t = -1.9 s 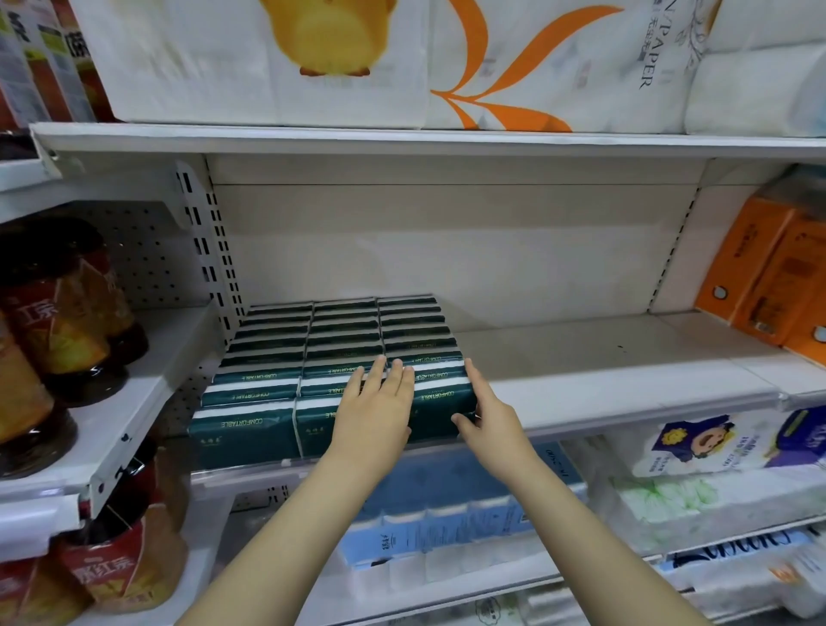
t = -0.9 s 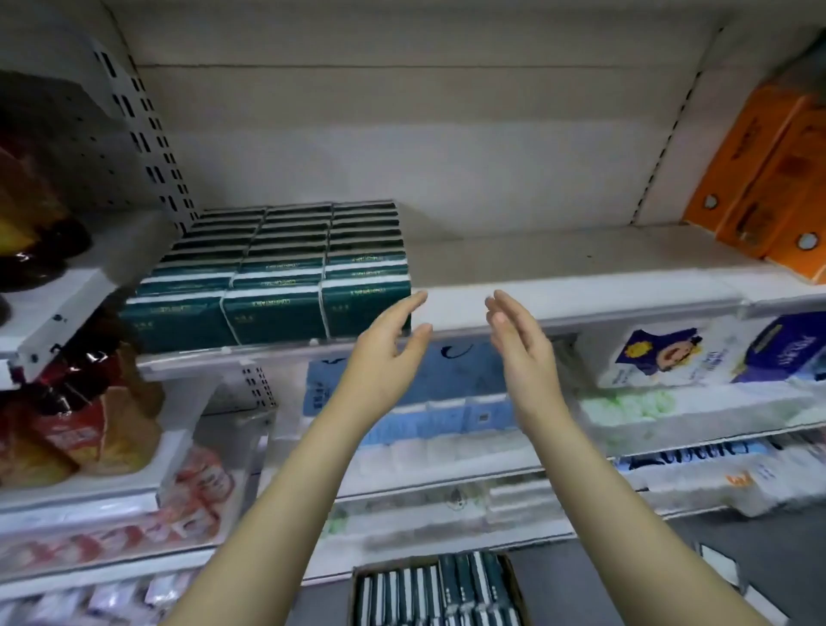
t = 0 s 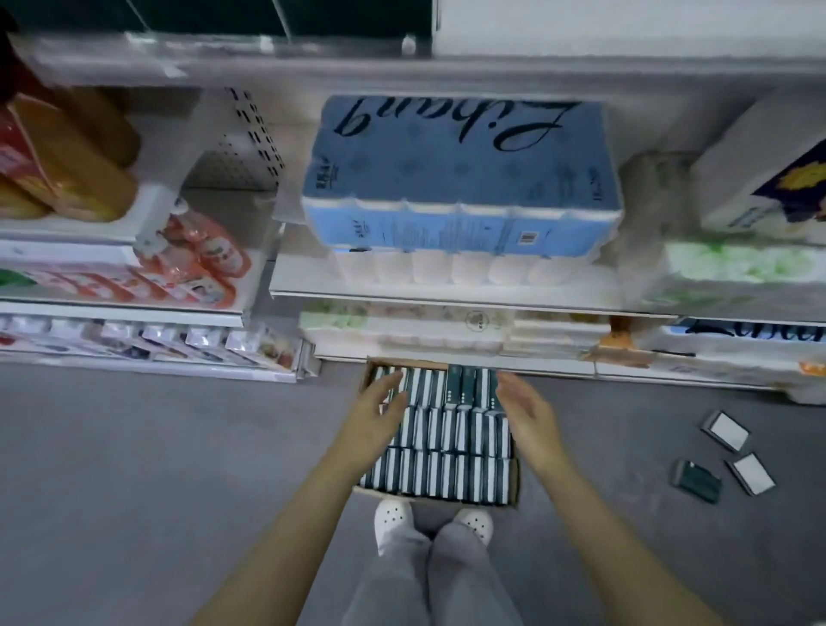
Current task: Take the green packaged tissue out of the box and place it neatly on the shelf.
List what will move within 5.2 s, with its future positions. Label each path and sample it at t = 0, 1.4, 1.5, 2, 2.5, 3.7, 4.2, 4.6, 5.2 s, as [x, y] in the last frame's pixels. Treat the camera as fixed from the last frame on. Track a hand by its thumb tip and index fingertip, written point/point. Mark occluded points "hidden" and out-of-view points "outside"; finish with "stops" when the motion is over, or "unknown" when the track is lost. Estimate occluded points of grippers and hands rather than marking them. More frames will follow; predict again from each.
green tissue pack: hidden [428, 401] [428, 404] [409, 411] [405, 411] [380, 399] [370, 356] [433, 319] [643, 77]
green tissue pack: [453, 385] [453, 385] [453, 385] [459, 382] [452, 390] [448, 391] [465, 347] [577, 289] outside
left hand: [406, 392]/[404, 372] [429, 423]/[419, 392] [425, 420]/[419, 395] [405, 414]/[400, 412] [400, 414]/[393, 411] [369, 407]/[358, 408] [367, 379]/[339, 350] [433, 361]/[369, 288] [523, 96]/[469, 117]
right hand: [492, 391]/[489, 374] [446, 396]/[433, 399] [444, 396]/[431, 399] [454, 391]/[456, 388] [466, 403]/[456, 390] [460, 389]/[464, 381] [485, 353]/[510, 338] [613, 302]/[662, 284] outside

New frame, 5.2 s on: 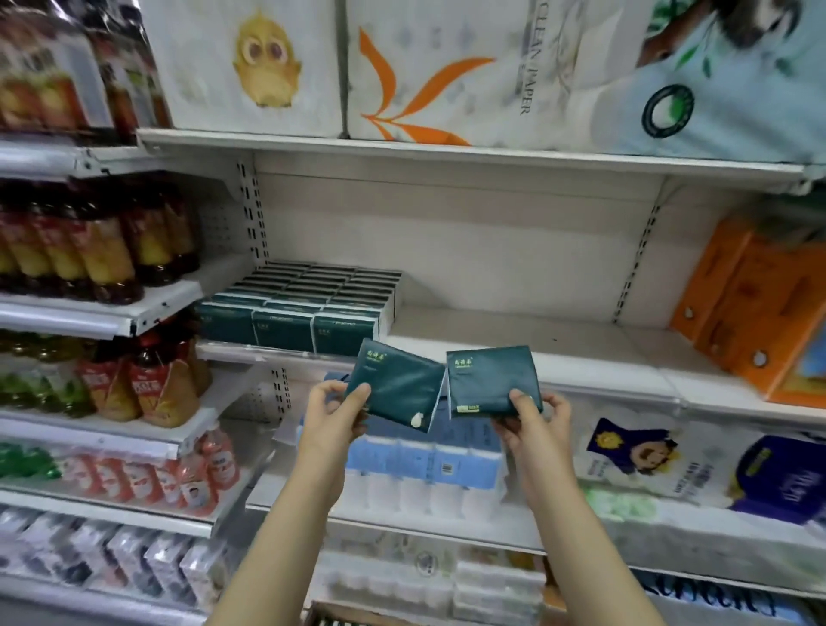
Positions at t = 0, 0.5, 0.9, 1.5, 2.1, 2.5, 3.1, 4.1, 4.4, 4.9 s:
green tissue pack: [395, 385] [362, 330] [374, 288] [381, 258] [380, 265] [380, 262] [426, 273] [423, 295] stops
green tissue pack: [493, 381] [454, 334] [459, 309] [434, 300] [425, 291] [424, 288] hidden [423, 276] stops
left hand: [364, 386]/[351, 390] [339, 346]/[327, 331] [355, 300]/[350, 287] [369, 268]/[363, 268] [370, 272]/[360, 269] [371, 271]/[362, 268] [384, 271]/[381, 266] [379, 279]/[383, 278] [381, 279]/[384, 279] [358, 256]/[360, 252]
right hand: [513, 392]/[532, 390] [471, 350]/[487, 341] [468, 323]/[486, 311] [444, 308]/[454, 301] [429, 308]/[429, 299] [425, 310]/[426, 297] [439, 278]/[446, 263] [429, 308]/[436, 294] [418, 300]/[442, 293] [444, 272]/[456, 263]

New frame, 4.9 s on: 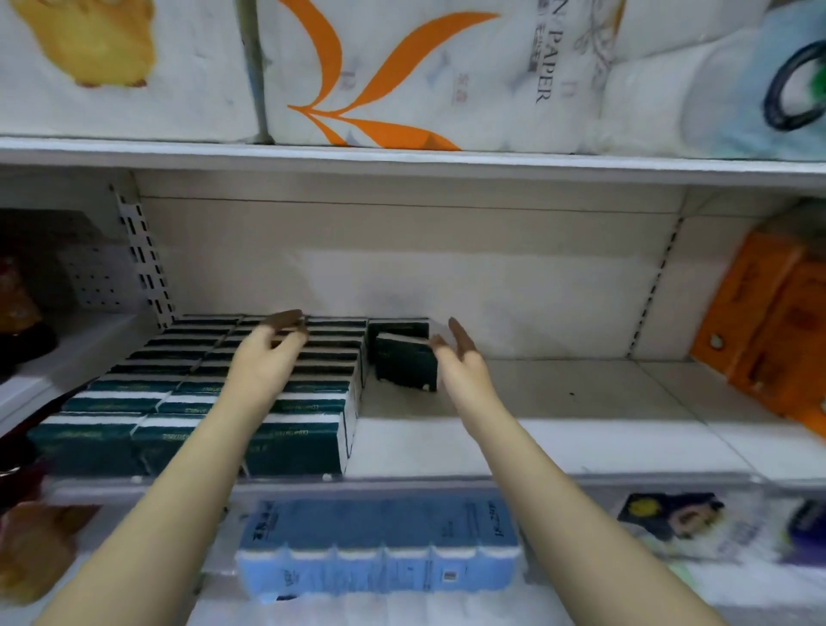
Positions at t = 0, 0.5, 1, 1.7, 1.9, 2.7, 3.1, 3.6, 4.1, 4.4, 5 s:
left hand: [304, 327]/[306, 317] [310, 379]/[316, 355] [337, 347]/[344, 326] [333, 337]/[340, 319] [329, 333]/[332, 310] outside/[267, 613] outside outside outside outside outside
right hand: [435, 337]/[449, 317] [436, 386]/[451, 369] [424, 366]/[437, 353] [418, 336]/[443, 326] [416, 321]/[423, 309] [350, 617]/[340, 581] outside outside outside outside outside

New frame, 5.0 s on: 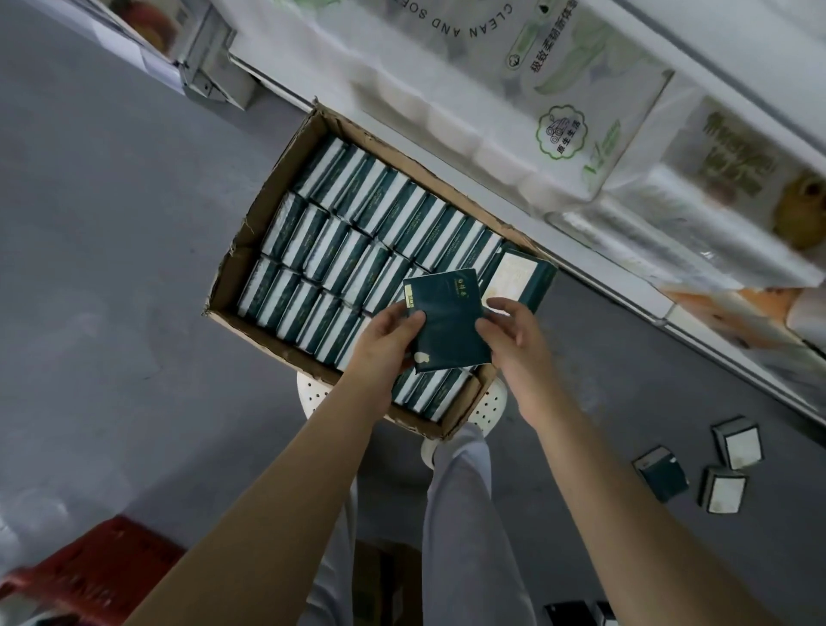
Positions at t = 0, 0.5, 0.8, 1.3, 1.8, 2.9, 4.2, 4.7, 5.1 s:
green tissue pack: [447, 319] [423, 339] [425, 328] [414, 331] [251, 245] hidden hidden hidden hidden
green tissue pack: [518, 280] [514, 283] [514, 282] [502, 275] [487, 166] hidden hidden hidden hidden
left hand: [421, 317]/[416, 307] [400, 337]/[394, 327] [402, 327]/[399, 318] [389, 327]/[383, 324] [176, 271]/[136, 200] unknown
right hand: [477, 322]/[482, 304] [509, 297]/[511, 284] [502, 294]/[509, 282] [481, 298]/[493, 292] [528, 307]/outside unknown

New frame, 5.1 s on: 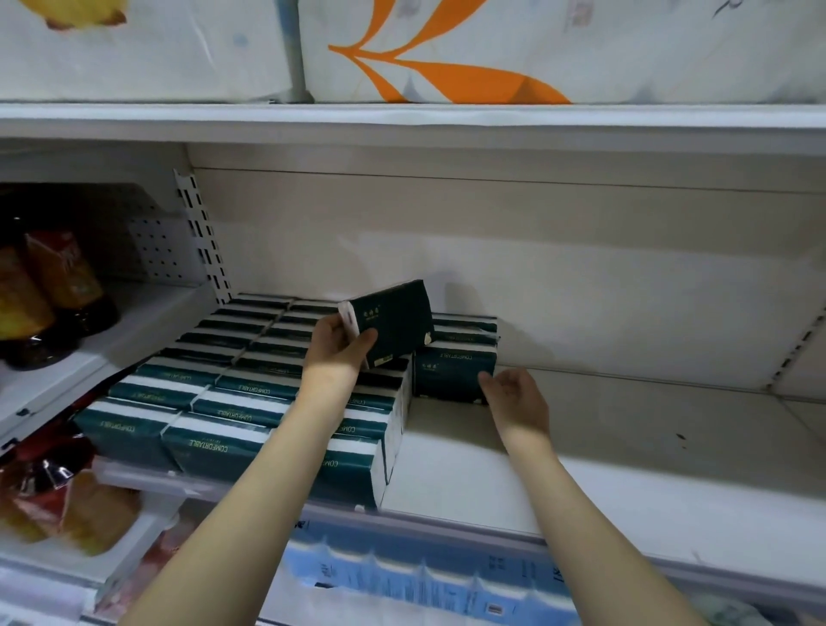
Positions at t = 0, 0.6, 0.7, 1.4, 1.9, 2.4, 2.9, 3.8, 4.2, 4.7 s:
green tissue pack: [388, 323] [440, 345] [471, 349] [456, 389] stops
green tissue pack: [454, 373] [457, 348] stops
left hand: [372, 332]/[355, 319] [403, 332]/[397, 323] [408, 333]/[398, 318] [400, 342]/[397, 328] [365, 305]/[359, 296] [210, 520]/[245, 476] outside outside outside outside
right hand: [482, 374]/[490, 385] [471, 352]/[465, 336] [500, 360]/[502, 333] [469, 401]/[498, 365] [466, 373]/[525, 347] [391, 513]/[404, 455] outside outside outside outside

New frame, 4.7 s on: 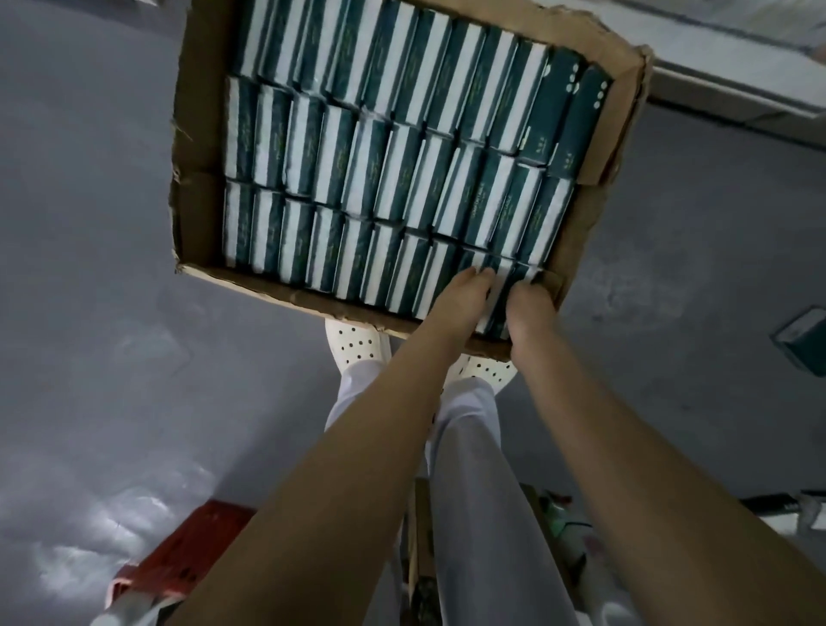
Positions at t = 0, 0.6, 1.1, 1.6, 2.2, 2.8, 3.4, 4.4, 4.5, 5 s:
green tissue pack: [518, 287] [504, 298] [497, 300] [534, 301] hidden hidden hidden hidden hidden hidden
left hand: [491, 270]/[477, 270] [471, 265]/[458, 278] [459, 259]/[456, 276] [458, 275]/[481, 285] unknown
right hand: [520, 289]/[509, 290] [509, 302]/[496, 297] [503, 290]/[485, 292] [522, 267]/[510, 285] unknown

